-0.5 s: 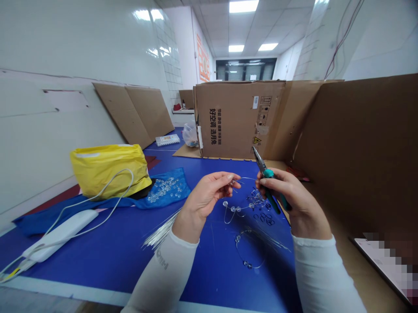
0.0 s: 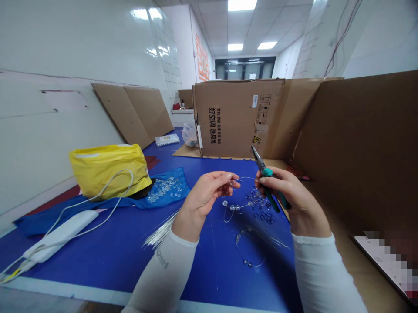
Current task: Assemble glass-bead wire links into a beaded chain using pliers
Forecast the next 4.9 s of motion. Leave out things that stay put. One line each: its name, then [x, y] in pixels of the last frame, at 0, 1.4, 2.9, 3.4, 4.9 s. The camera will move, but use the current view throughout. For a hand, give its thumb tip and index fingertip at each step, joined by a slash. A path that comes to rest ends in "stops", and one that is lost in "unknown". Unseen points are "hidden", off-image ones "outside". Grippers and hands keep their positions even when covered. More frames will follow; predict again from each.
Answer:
green-handled pliers: [266, 172] [264, 173] [266, 172] [284, 165] [314, 254]
glass-bead wire chain: [229, 205] [229, 205] [229, 204] [221, 204] [218, 206]
right hand: [259, 180]/[258, 177] [254, 184]/[255, 180] [254, 184]/[255, 181] [271, 169]/[269, 168] [319, 264]/[311, 255]

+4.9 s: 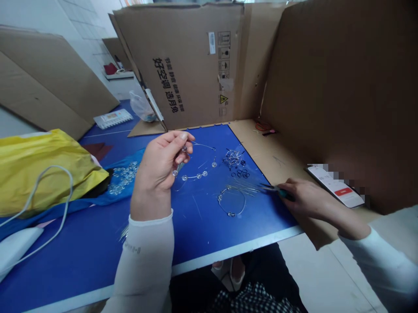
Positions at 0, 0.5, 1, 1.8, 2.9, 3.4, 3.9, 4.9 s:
green-handled pliers: [280, 190] [277, 175] [272, 187] [291, 174] stops
glass-bead wire chain: [185, 177] [183, 178] [184, 178] [187, 180] [184, 179] [184, 176] [192, 159] [194, 159]
left hand: [190, 135]/[193, 140] [191, 132]/[192, 140] [192, 133]/[194, 140] [199, 139]/[202, 147] [187, 130]/[198, 139] [187, 129]/[198, 138] [189, 133]/[198, 140] [192, 138]/[197, 137]
right hand: [283, 196]/[277, 192] [276, 177]/[280, 175] [273, 191]/[268, 185] [228, 152]/[222, 152] [200, 147]/[206, 153] [202, 145]/[208, 152] [216, 132]/[222, 140] [218, 132]/[225, 139]

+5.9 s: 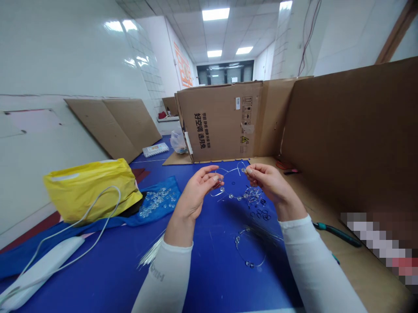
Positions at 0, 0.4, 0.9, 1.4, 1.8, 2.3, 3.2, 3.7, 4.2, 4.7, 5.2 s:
glass-bead wire chain: [222, 190] [227, 185] [226, 186] [226, 186] [225, 185] [226, 186] [227, 187] stops
left hand: [221, 176]/[218, 168] [223, 180]/[219, 167] [223, 177]/[221, 172] [222, 177]/[221, 175] [222, 176]/[221, 175] [223, 176]/[221, 176] [222, 175]/[221, 177] [226, 185]/[225, 175] [226, 184]/[226, 176] stops

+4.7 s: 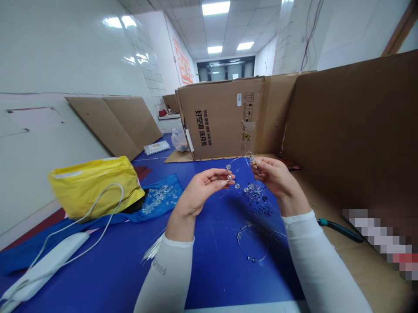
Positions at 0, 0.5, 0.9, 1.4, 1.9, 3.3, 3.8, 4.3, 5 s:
glass-bead wire chain: [232, 182] [232, 181] [230, 181] [229, 181] [228, 189] [226, 189] [225, 189] [223, 196] [226, 189]
bent wire link: [250, 157] [249, 158] [249, 158] [248, 160] [243, 163] [241, 164] [247, 155] [236, 169] [245, 163]
left hand: [229, 182]/[230, 173] [229, 180]/[230, 174] [228, 175]/[230, 173] [226, 173]/[227, 172] [227, 174]/[226, 177] [225, 175]/[225, 177] [226, 177]/[226, 180] [228, 180]/[227, 185] [228, 179]/[229, 183]
right hand: [254, 162]/[256, 168] [253, 162]/[256, 168] [254, 162]/[256, 168] [252, 162]/[254, 168] [246, 166]/[251, 172] [245, 167]/[248, 172] [251, 160]/[251, 162] [238, 175]/[233, 174] [244, 167]/[247, 174]

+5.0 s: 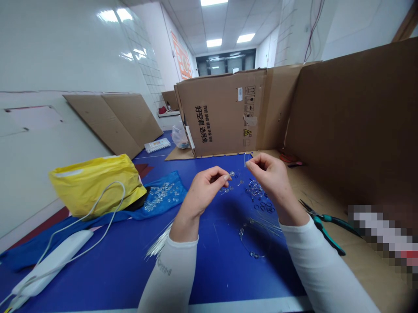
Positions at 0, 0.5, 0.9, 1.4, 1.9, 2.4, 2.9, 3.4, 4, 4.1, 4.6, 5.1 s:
glass-bead wire chain: [227, 186] [230, 190] [230, 191] [230, 191] [223, 189] [225, 190] [225, 191] [226, 191] [217, 180] [217, 180] [223, 182] [224, 187]
bent wire link: [247, 159] [242, 165] [242, 165] [243, 164] [264, 203] [271, 250] [269, 242] [261, 185] [241, 159] [241, 159] [241, 160] [240, 166]
left hand: [230, 176]/[230, 180] [231, 177]/[233, 182] [231, 178]/[233, 183] [232, 178]/[232, 183] [222, 174]/[223, 177] [224, 174]/[224, 177] [226, 176]/[226, 179] [226, 175]/[226, 177] [209, 161]/[206, 164] [210, 161]/[207, 164] [217, 163]/[218, 162] [226, 170]/[232, 166]
right hand: [246, 163]/[249, 170] [246, 171]/[252, 175] [246, 171]/[252, 175] [245, 169]/[251, 173] [264, 209]/[269, 215] [271, 251]/[279, 260] [270, 245]/[278, 254] [261, 190]/[263, 196] [239, 161]/[239, 164] [239, 161]/[239, 164] [242, 162]/[244, 166] [241, 170]/[244, 173]

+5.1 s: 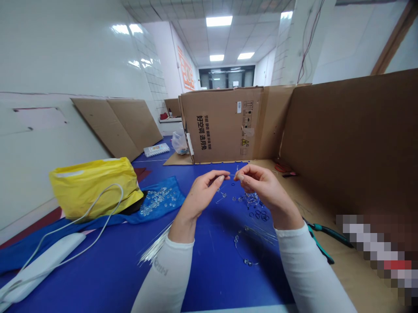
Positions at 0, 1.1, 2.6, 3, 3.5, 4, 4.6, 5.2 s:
glass-bead wire chain: [222, 193] [220, 197] [224, 209] [224, 208] [224, 205] [223, 208] stops
bent wire link: [237, 174] [244, 168] [237, 176] [237, 176] [239, 173] [237, 176] [240, 182] hidden
left hand: [225, 177]/[230, 173] [227, 178]/[227, 180] [235, 180]/[236, 184] [235, 182]/[235, 185] [233, 179]/[231, 180] [235, 182]/[236, 183] [236, 185]/[237, 187] [235, 184]/[236, 183]
right hand: [238, 178]/[241, 180] [245, 168]/[245, 175] [239, 181]/[241, 184] [239, 181]/[242, 185] [241, 178]/[244, 182] [239, 180]/[242, 184] [237, 176]/[237, 180] [239, 175]/[236, 169]

